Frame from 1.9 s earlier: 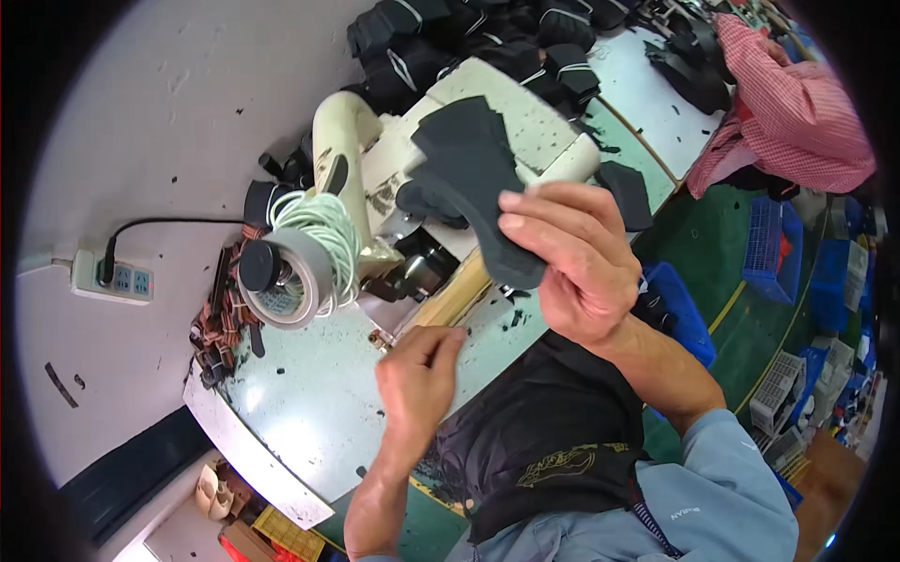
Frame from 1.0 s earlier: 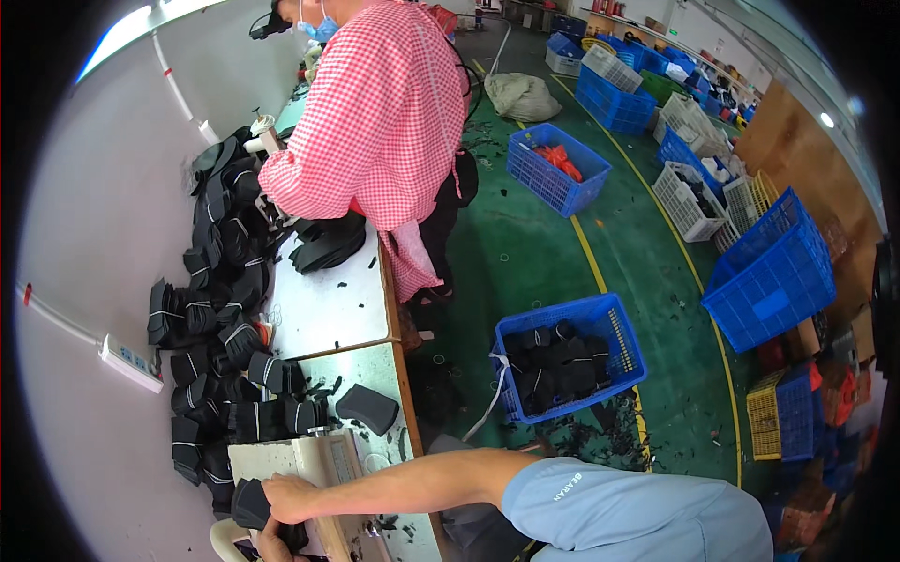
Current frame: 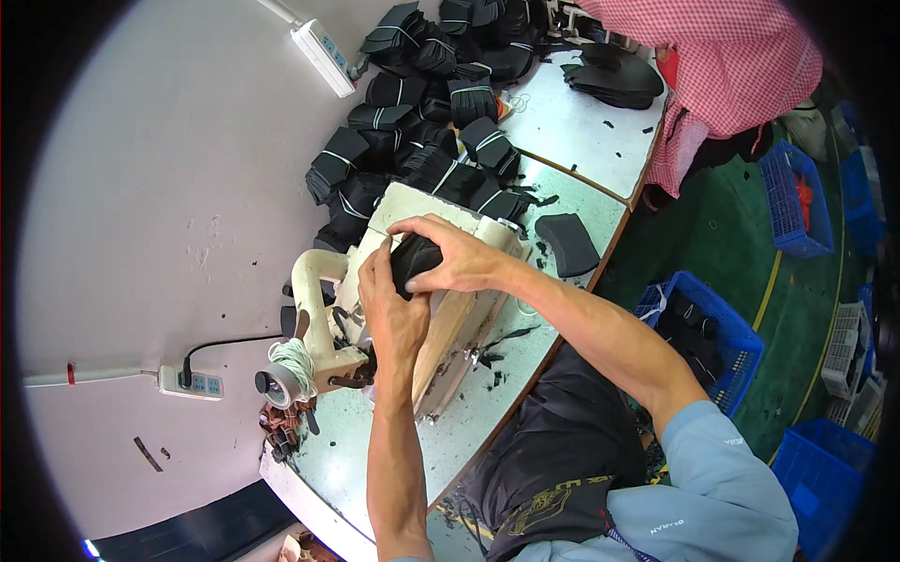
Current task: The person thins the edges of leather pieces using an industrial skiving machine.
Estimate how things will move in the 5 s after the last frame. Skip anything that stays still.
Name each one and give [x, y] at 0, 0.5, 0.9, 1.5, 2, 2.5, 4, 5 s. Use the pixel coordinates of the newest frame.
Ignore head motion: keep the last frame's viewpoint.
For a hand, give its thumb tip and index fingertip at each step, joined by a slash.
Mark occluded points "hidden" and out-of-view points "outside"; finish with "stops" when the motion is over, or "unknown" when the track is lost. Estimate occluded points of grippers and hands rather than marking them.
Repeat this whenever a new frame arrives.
stack of black leather pieces: [415, 263] [434, 251] [424, 290] [481, 435] [499, 505] [469, 482] [606, 382] [382, 302]
white rubber band: [529, 298] [529, 298] [529, 298] [529, 298] [527, 297] hidden [590, 400] hidden
left hand: [427, 280]/[388, 243] [423, 277]/[403, 247] [443, 289]/[428, 270] [457, 449]/[477, 414] [497, 537]/[496, 493] [449, 536]/[466, 454] [598, 415]/[574, 381] [302, 368]/[309, 367]
right hand: [426, 273]/[399, 232] [530, 191]/[551, 167] [557, 255]/[567, 234] [530, 402]/[521, 391] [538, 310]/[534, 306] [498, 446]/[504, 440] [605, 399]/[616, 368] [479, 262]/[468, 237]

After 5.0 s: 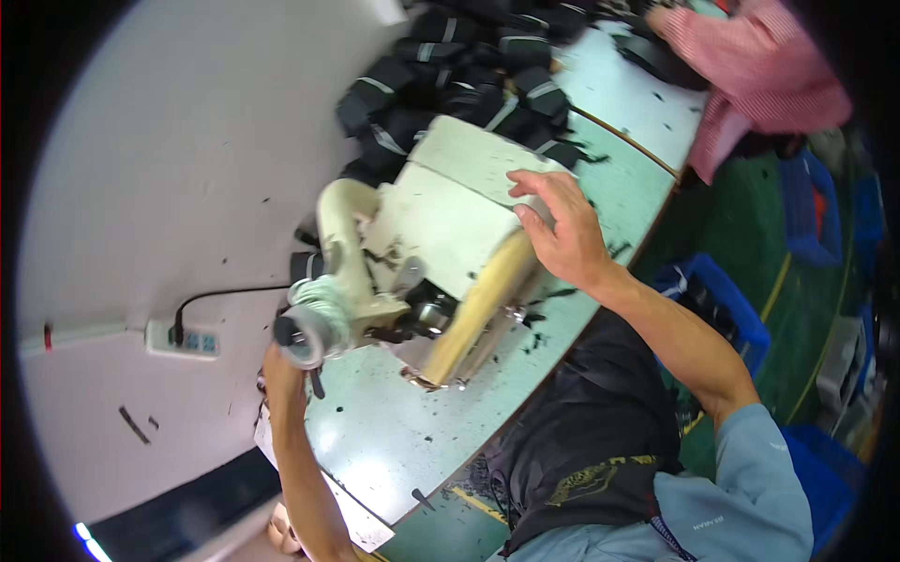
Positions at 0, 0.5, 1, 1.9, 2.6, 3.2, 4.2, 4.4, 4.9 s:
stack of black leather pieces: [410, 251] [312, 218] [308, 263] stops
bundle of black leather pieces: [305, 267] [305, 267] [299, 309] [292, 430] [428, 449] [420, 433] [507, 486] [494, 472] [396, 460]
white rubber band: hidden hidden hidden [282, 427] [429, 461] [423, 454] [483, 375] [497, 357] [495, 347]
left hand: [301, 333]/[309, 332] [351, 235]/[319, 224] [288, 271]/[274, 280] [294, 476]/[290, 426] [457, 454]/[400, 441] [461, 448]/[426, 443] [506, 513]/[505, 453] [497, 499]/[484, 447] [420, 460]/[378, 470]
right hand: [525, 210]/[516, 180] [502, 209]/[485, 178] [498, 207]/[479, 178] [461, 330]/[446, 290] [447, 438]/[440, 424] [429, 449]/[430, 437] [488, 462]/[510, 467] [512, 356]/[511, 353] [439, 457]/[439, 431]

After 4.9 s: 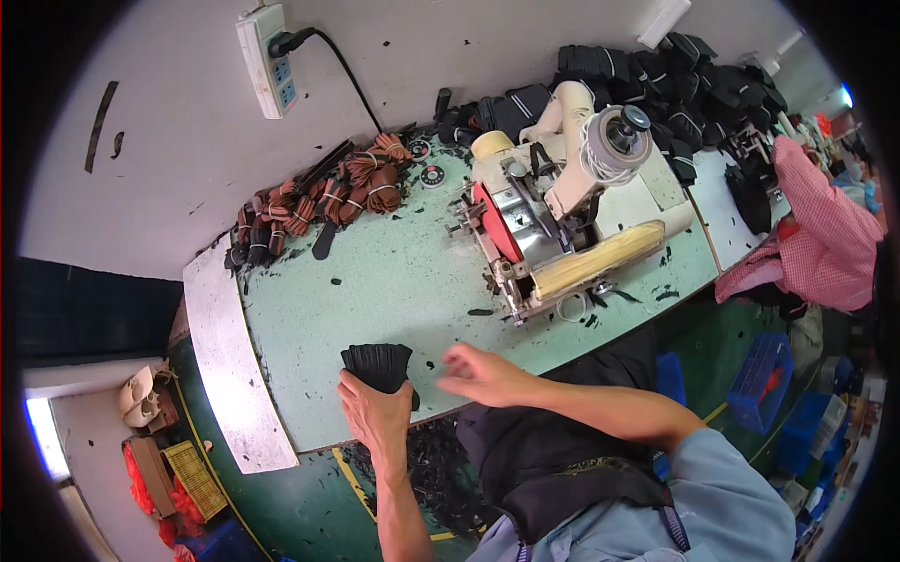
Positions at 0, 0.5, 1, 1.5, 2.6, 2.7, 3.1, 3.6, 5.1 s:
bundle of black leather pieces: [378, 370] [394, 384] [395, 383] [394, 382] [371, 389] [371, 390] [371, 390] [361, 426] [410, 393]
left hand: [401, 385]/[344, 372] [411, 392]/[382, 381] [422, 394]/[361, 377] [423, 392]/[363, 377] [395, 400]/[329, 381] [396, 401]/[329, 380] [399, 401]/[332, 380] [367, 426]/[312, 429] [435, 402]/[400, 383]
right hand: [442, 388]/[447, 362] [408, 379]/[412, 362] [413, 380]/[417, 373] [412, 382]/[416, 375] [377, 398]/[398, 377] [378, 398]/[398, 377] [388, 386]/[398, 376] [360, 375]/[375, 342] [422, 393]/[431, 388]

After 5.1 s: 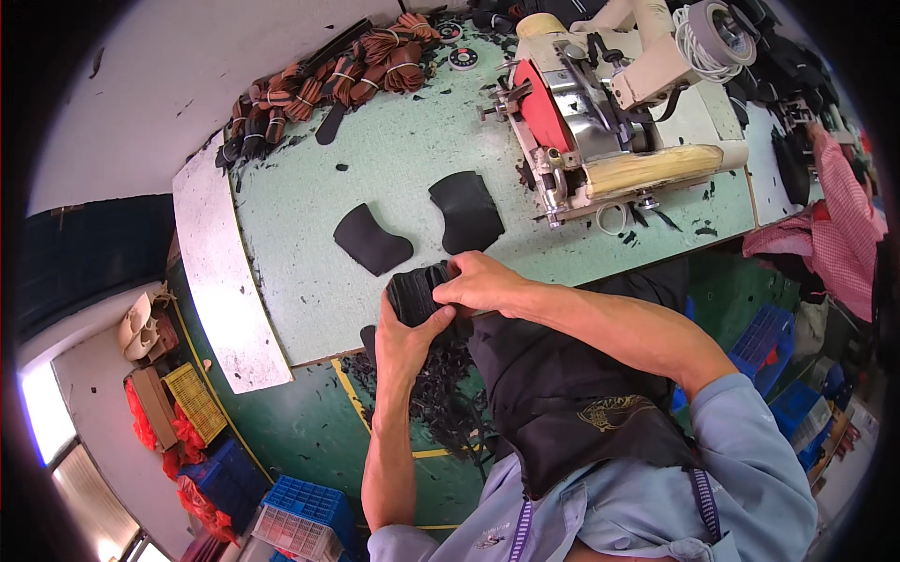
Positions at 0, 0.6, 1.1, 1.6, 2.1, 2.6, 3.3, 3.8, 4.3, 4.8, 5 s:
bundle of black leather pieces: [422, 296] [392, 312] [392, 309] [382, 314] [389, 316] [400, 312] [394, 312] [401, 299] [394, 305] [386, 307] [383, 309]
left hand: [452, 308]/[411, 285] [393, 316]/[366, 299] [429, 319]/[378, 304] [397, 320]/[371, 304] [412, 325]/[375, 314] [431, 325]/[398, 305] [419, 323]/[393, 303] [405, 314]/[387, 295] [390, 314]/[373, 299] [417, 321]/[393, 302] [407, 318]/[389, 302]
right hand: [436, 297]/[446, 292] [452, 222]/[463, 180] [401, 320]/[421, 295] [394, 303]/[407, 292] [399, 331]/[418, 294] [419, 311]/[431, 297] [409, 317]/[425, 301] [419, 304]/[425, 272] [430, 261]/[449, 222] [397, 314]/[416, 291] [398, 308]/[412, 291]

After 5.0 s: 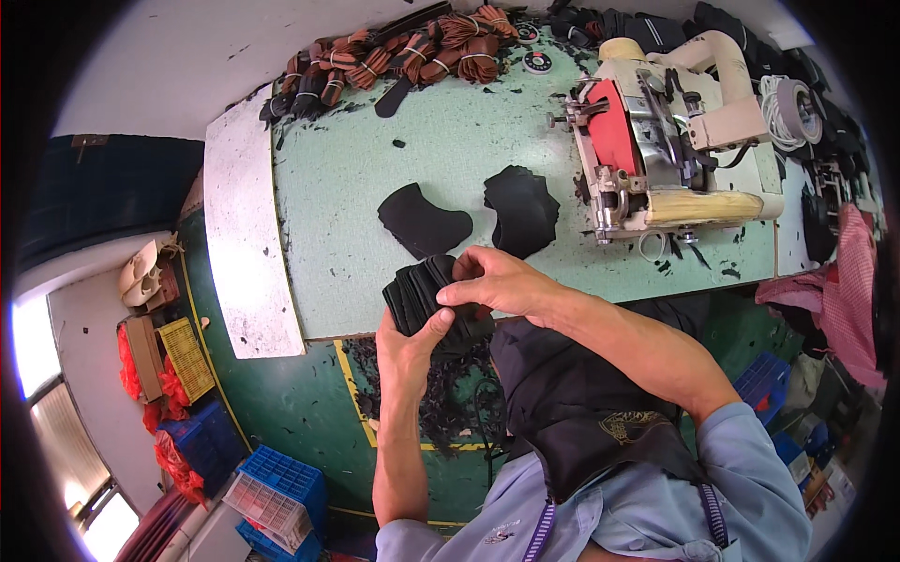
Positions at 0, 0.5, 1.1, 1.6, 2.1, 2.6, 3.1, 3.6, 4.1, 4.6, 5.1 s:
bundle of black leather pieces: [423, 295] [406, 310] [440, 293] [433, 291] [416, 296] [428, 286] [427, 294] [427, 295] [452, 283] [456, 290] [429, 293]
left hand: [449, 308]/[428, 288] [414, 317]/[399, 304] [464, 316]/[442, 302] [451, 306]/[428, 287] [396, 296]/[398, 291] [440, 298]/[430, 288] [430, 302]/[425, 290] [437, 310]/[416, 300] [464, 314]/[451, 303] [465, 317]/[447, 322] [403, 309]/[406, 294]
right hand: [441, 296]/[454, 282] [417, 298]/[444, 253] [458, 302]/[472, 288] [443, 302]/[454, 280] [483, 238]/[482, 228] [444, 293]/[470, 255] [438, 285]/[453, 269] [430, 312]/[451, 283] [462, 297]/[472, 288] [463, 307]/[473, 296] [483, 276]/[480, 250]

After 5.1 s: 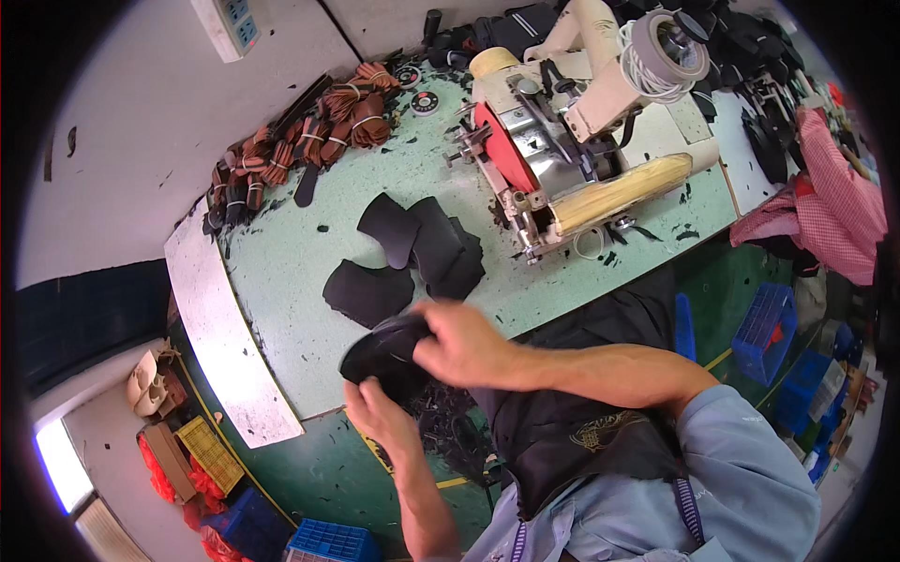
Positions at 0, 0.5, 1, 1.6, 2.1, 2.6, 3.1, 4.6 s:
pile of curved black leather pieces: [444, 250] [433, 252] [431, 254] [461, 248] [462, 251] [530, 331] [529, 310] [575, 234]
left hand: [370, 376]/[370, 361] [334, 294]/[300, 284] [381, 232]/[365, 235] [470, 285]/[435, 267] [477, 289]/[443, 267] [502, 350]/[503, 327] [523, 320]/[516, 276] [552, 183]/[534, 195]
right hand: [425, 332]/[417, 308] [455, 253]/[468, 214] [447, 265]/[473, 228] [491, 290]/[484, 265] [496, 295]/[486, 275] [558, 329]/[555, 272] [550, 313]/[543, 280] [631, 220]/[613, 210]

